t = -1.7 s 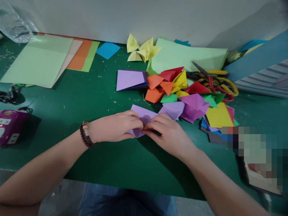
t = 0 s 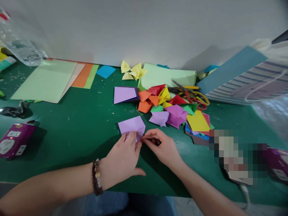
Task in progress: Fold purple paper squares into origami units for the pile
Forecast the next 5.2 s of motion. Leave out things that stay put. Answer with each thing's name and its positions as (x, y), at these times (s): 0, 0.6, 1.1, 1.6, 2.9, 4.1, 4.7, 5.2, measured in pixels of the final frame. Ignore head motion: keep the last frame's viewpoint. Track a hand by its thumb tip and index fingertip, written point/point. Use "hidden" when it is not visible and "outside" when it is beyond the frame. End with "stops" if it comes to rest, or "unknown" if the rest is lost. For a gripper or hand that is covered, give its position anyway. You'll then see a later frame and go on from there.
light purple creased paper square: (132, 128) (132, 128) (133, 128) (133, 129) (134, 129) (138, 131) (139, 130) (141, 133)
left hand: (145, 174)/(139, 141) (142, 175)/(140, 141) (142, 174)/(141, 141) (139, 174)/(140, 142) (137, 162)/(139, 138) (132, 147)/(136, 143) (135, 148)/(139, 142) (139, 165)/(140, 145)
right hand: (145, 139)/(145, 137) (145, 134)/(147, 134) (148, 128)/(151, 131) (149, 127)/(153, 129) (147, 138)/(146, 137) (156, 132)/(149, 123) (157, 142)/(149, 142) (153, 145)/(149, 142)

